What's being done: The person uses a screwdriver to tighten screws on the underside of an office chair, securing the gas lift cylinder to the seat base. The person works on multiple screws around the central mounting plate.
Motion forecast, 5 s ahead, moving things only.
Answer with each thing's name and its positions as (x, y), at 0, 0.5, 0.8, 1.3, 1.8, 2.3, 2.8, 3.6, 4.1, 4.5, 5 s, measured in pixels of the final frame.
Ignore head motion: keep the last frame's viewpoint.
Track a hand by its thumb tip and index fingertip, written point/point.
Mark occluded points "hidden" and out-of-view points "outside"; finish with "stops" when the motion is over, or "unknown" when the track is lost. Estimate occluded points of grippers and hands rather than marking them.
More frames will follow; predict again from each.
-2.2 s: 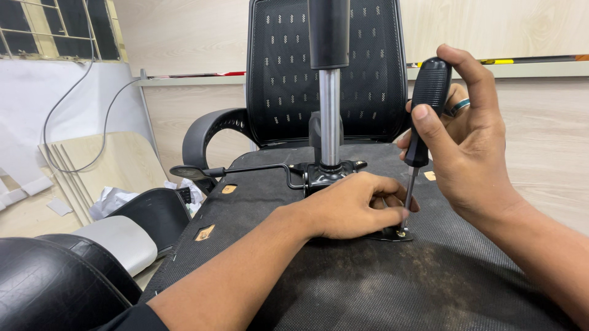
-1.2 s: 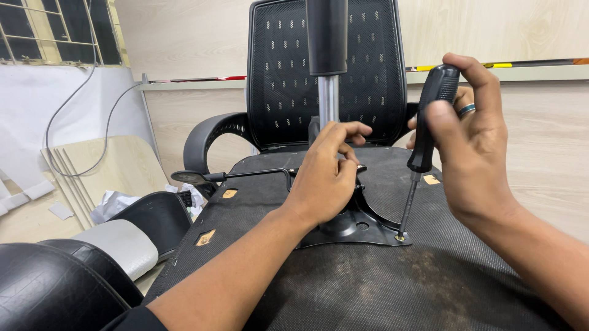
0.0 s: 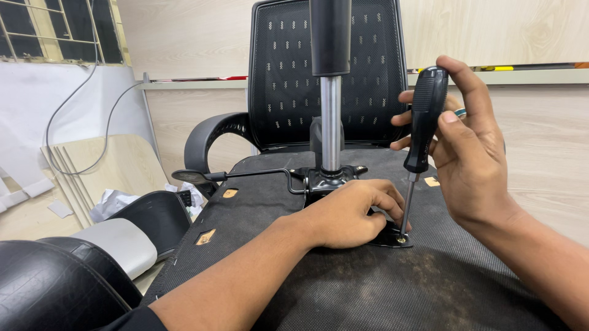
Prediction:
left hand: (378, 220)/(400, 228) (373, 224)/(406, 233) (379, 222)/(403, 232) (376, 219)/(402, 228) (373, 224)/(401, 232) (375, 225)/(406, 232) (376, 222)/(405, 231) (393, 227)/(402, 236) (383, 225)/(404, 234) stops
right hand: (442, 119)/(445, 65) (427, 121)/(442, 59) (416, 123)/(450, 57) (419, 120)/(447, 58) (422, 115)/(440, 59) (429, 120)/(445, 65) (437, 117)/(446, 62) (401, 128)/(453, 54) (422, 115)/(454, 61) (425, 124)/(449, 68) (432, 123)/(450, 70)

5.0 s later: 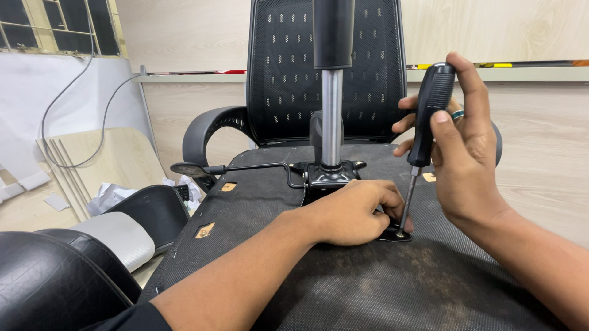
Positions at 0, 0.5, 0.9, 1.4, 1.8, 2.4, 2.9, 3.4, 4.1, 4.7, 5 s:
black-handled screwdriver: (422, 145) (423, 147) (411, 149) (425, 149) (420, 149) (419, 149) (423, 149) (419, 148) stops
left hand: (379, 219)/(400, 227) (378, 221)/(404, 228) (394, 228)/(407, 234) (394, 226)/(404, 230) (393, 227)/(405, 232) (389, 224)/(402, 227) (385, 223)/(404, 225) (390, 226)/(402, 229) (391, 226)/(401, 229) (412, 228)/(396, 220) (414, 224)/(396, 224)
right hand: (435, 117)/(454, 64) (420, 123)/(473, 57) (426, 113)/(430, 61) (443, 114)/(456, 59) (414, 118)/(443, 66) (435, 111)/(445, 56) (416, 117)/(451, 61) (435, 114)/(459, 54) (435, 116)/(446, 62) (408, 117)/(443, 60) (422, 124)/(444, 57)

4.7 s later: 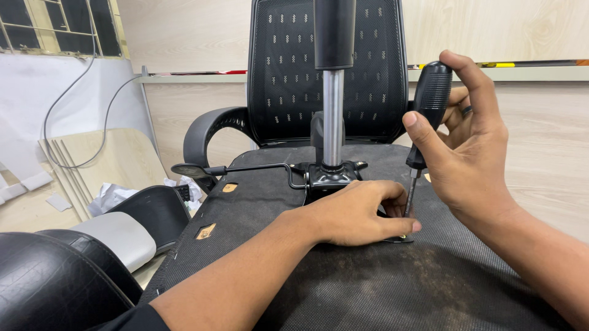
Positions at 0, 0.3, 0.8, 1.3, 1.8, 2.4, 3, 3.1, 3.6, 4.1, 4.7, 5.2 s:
left hand: (414, 228)/(398, 220) (416, 224)/(398, 225) (418, 198)/(414, 192) (418, 206)/(409, 203) (413, 203)/(409, 200) (418, 199)/(416, 199) (420, 201)/(404, 199) (424, 200)/(411, 198) (416, 195)/(421, 196) (421, 201)/(412, 201) (419, 210)/(409, 205) (414, 205)/(410, 214)
right hand: (410, 117)/(445, 59) (424, 123)/(446, 56) (402, 131)/(418, 86) (429, 121)/(404, 112) (409, 142)/(413, 111) (412, 138)/(406, 111) (412, 137)/(414, 115) (411, 135)/(414, 115) (421, 126)/(415, 114) (418, 128)/(415, 115) (414, 129)/(421, 103) (404, 139)/(416, 109)

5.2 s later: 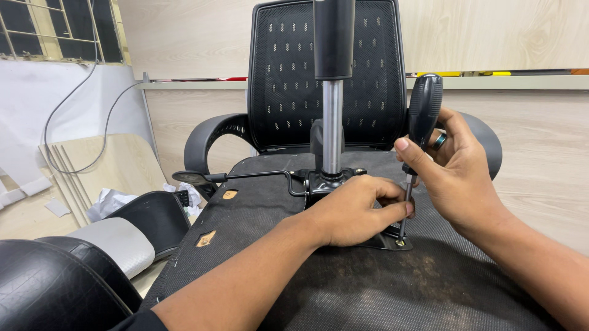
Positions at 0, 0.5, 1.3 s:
left hand: (412, 210)/(407, 218) (420, 212)/(400, 224) (423, 207)/(410, 224)
right hand: (402, 145)/(413, 116) (399, 143)/(409, 133) (397, 142)/(406, 137)

